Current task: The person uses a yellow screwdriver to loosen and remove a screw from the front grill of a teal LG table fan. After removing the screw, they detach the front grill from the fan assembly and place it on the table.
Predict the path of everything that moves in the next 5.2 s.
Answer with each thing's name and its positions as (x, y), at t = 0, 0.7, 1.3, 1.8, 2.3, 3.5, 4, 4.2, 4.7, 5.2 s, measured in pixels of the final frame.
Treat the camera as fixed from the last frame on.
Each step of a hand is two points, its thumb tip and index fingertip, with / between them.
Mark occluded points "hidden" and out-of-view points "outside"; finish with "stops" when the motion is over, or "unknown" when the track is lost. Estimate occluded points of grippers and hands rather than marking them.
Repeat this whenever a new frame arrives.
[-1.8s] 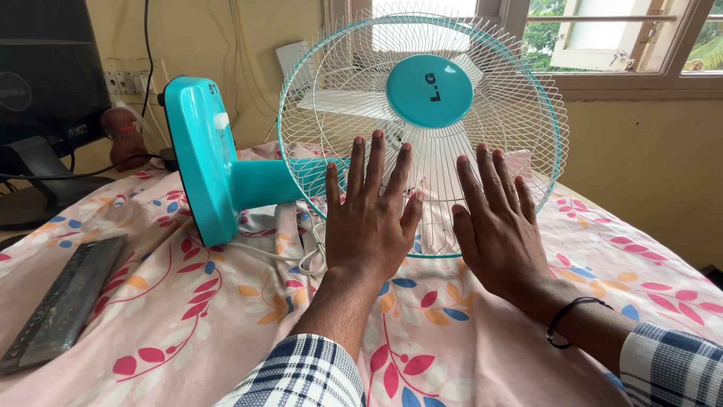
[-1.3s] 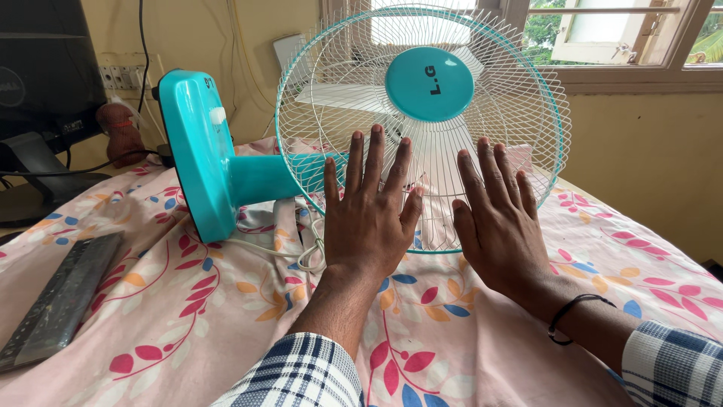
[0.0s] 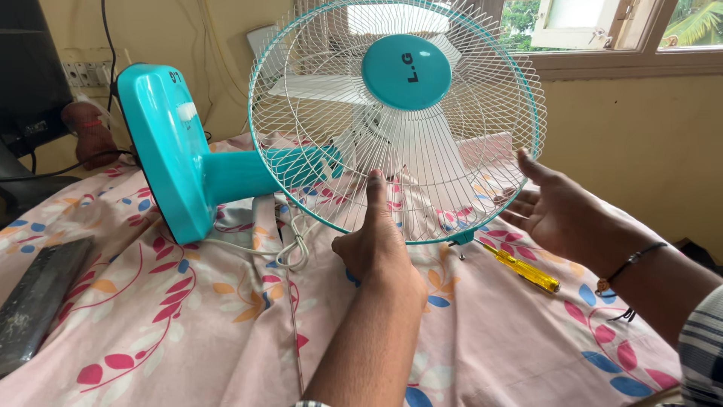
yellow screwdriver: (520, 266) (520, 266) hidden hidden (508, 258) (533, 235) (449, 247) (438, 240) (440, 242) (444, 243)
left hand: (379, 168)/(361, 235) (323, 149)/(310, 217) (295, 177)/(310, 208) (328, 181)/(341, 197) (336, 168)/(353, 182) (330, 182)/(341, 188) (344, 195)/(327, 193) (354, 201)/(325, 197) (346, 187)/(341, 193) (343, 188)/(356, 193)
right hand: (520, 153)/(506, 170) (484, 160)/(489, 181) (434, 188)/(451, 210) (453, 222)/(460, 219) (490, 269)/(512, 254) (529, 247)/(534, 230) (451, 256)/(450, 247) (454, 244)/(445, 237) (459, 234)/(446, 254) (462, 226)/(450, 251)

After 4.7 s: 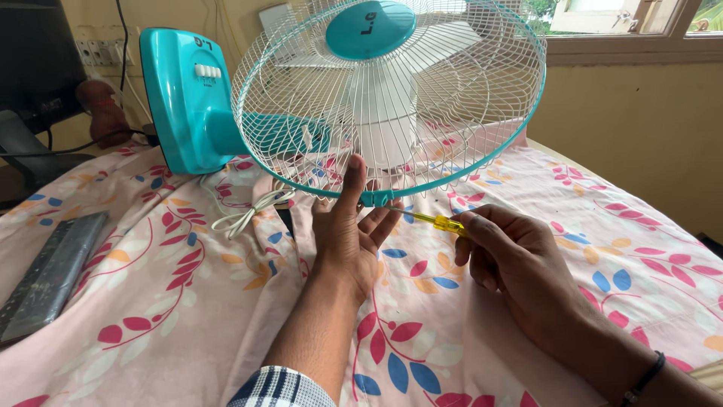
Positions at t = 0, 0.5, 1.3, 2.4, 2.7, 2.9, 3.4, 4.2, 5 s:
yellow screwdriver: (452, 225) (456, 226) (456, 226) (449, 224) (452, 217) (452, 216) (453, 217) (454, 217) (455, 200)
left hand: (358, 166)/(352, 174) (354, 167)/(367, 174) (355, 171)/(363, 183) (354, 177)/(351, 180) (364, 182)/(356, 178) (365, 186)/(363, 176) (361, 198)/(355, 194) (362, 197)/(358, 195) (368, 197)/(368, 185)
right hand: (472, 216)/(458, 238) (476, 209)/(462, 234) (475, 206)/(445, 220) (463, 208)/(448, 228) (469, 198)/(456, 221) (464, 199)/(449, 223) (472, 212)/(452, 213) (474, 205)/(460, 219) (464, 210)/(445, 199)

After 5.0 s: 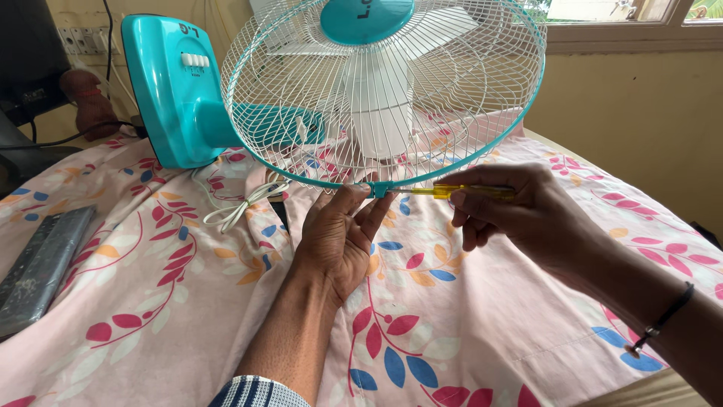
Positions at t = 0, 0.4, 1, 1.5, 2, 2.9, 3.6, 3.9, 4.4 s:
yellow screwdriver: (454, 191) (452, 199) (447, 195) (454, 195) (453, 195) (452, 192) (443, 205) (432, 206) (426, 206)
left hand: (366, 188)/(365, 176) (364, 184)/(366, 173) (355, 169)/(343, 186) (354, 169)/(356, 188) (368, 179)/(363, 180) (361, 178)/(360, 182) (350, 176)/(351, 174) (332, 171)/(341, 173) (333, 171)/(339, 173)
right hand: (464, 201)/(444, 190) (465, 205)/(445, 200) (466, 191)/(462, 200) (483, 188)/(464, 194) (492, 181)/(474, 205) (467, 197)/(453, 199) (473, 190)/(459, 215) (466, 192)/(456, 223) (454, 202)/(441, 223)

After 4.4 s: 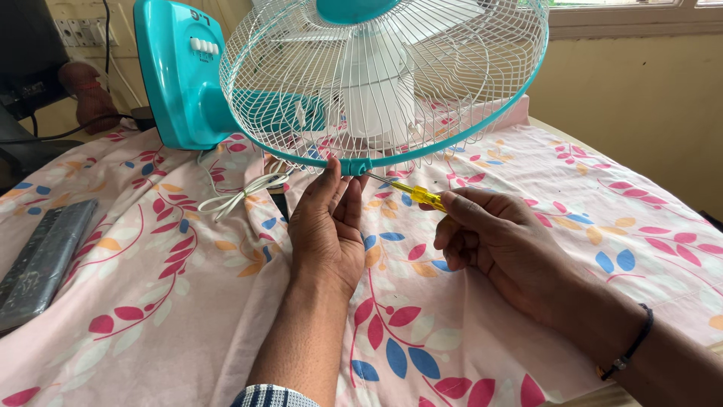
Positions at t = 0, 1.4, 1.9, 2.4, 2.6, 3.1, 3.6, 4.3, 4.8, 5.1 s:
yellow screwdriver: (427, 197) (431, 177) (428, 203) (431, 190) (434, 189) (433, 175) (433, 174) (415, 189) (415, 166) (412, 164)
left hand: (331, 162)/(338, 164) (339, 169)/(339, 169) (336, 166)/(340, 168) (330, 162)/(337, 165) (333, 162)/(339, 166) (335, 142)/(302, 167) (306, 125)/(307, 138) (308, 151)/(273, 165) (312, 130)/(282, 146) (313, 131)/(286, 147)
right hand: (455, 192)/(443, 213) (439, 187)/(430, 177) (447, 209)/(428, 206) (456, 183)/(439, 200) (458, 176)/(446, 209) (453, 183)/(436, 176) (454, 174)/(436, 171) (437, 183)/(417, 190) (435, 166)/(416, 168) (433, 158)/(414, 173)

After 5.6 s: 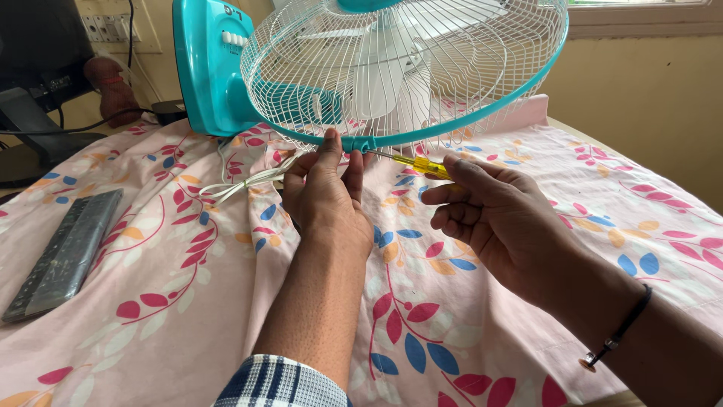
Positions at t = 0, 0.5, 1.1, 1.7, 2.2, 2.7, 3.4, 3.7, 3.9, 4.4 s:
yellow screwdriver: (429, 166) (431, 172) (439, 167) (439, 175) (439, 158) (444, 164) (459, 165) (460, 157) (459, 164) (460, 167)
left hand: (335, 132)/(320, 152) (329, 143)/(341, 152) (347, 145)/(355, 150) (347, 146)/(354, 155) (346, 147)/(354, 152) (350, 148)/(355, 154) (367, 154)/(370, 156) (364, 157)/(367, 159) (364, 155)/(367, 157) (366, 152)/(369, 155)
right hand: (459, 156)/(441, 171) (460, 160)/(440, 182) (466, 149)/(446, 187) (466, 163)/(441, 194) (466, 142)/(454, 167) (460, 174)/(449, 158) (468, 163)/(461, 185) (470, 166)/(463, 154) (466, 179)/(466, 160) (463, 170)/(455, 169)

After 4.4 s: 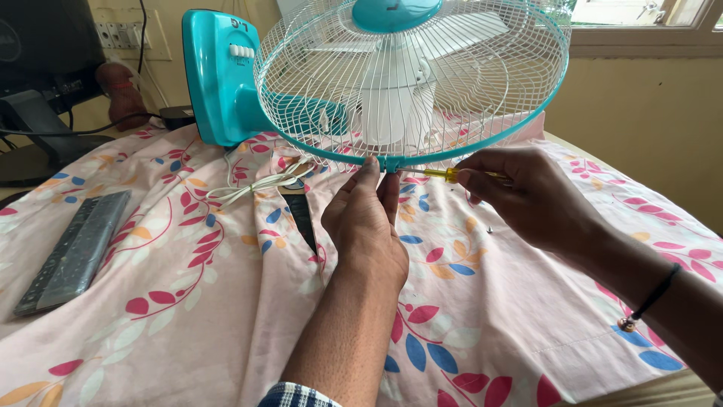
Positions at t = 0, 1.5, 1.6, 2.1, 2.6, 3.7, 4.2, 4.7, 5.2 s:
right hand: (462, 177)/(454, 177) (464, 178)/(462, 156) (468, 182)/(472, 163) (469, 190)/(465, 185) (467, 188)/(468, 168) (471, 201)/(473, 175) (478, 181)/(471, 166) (479, 176)/(481, 174) (476, 190)/(478, 169)

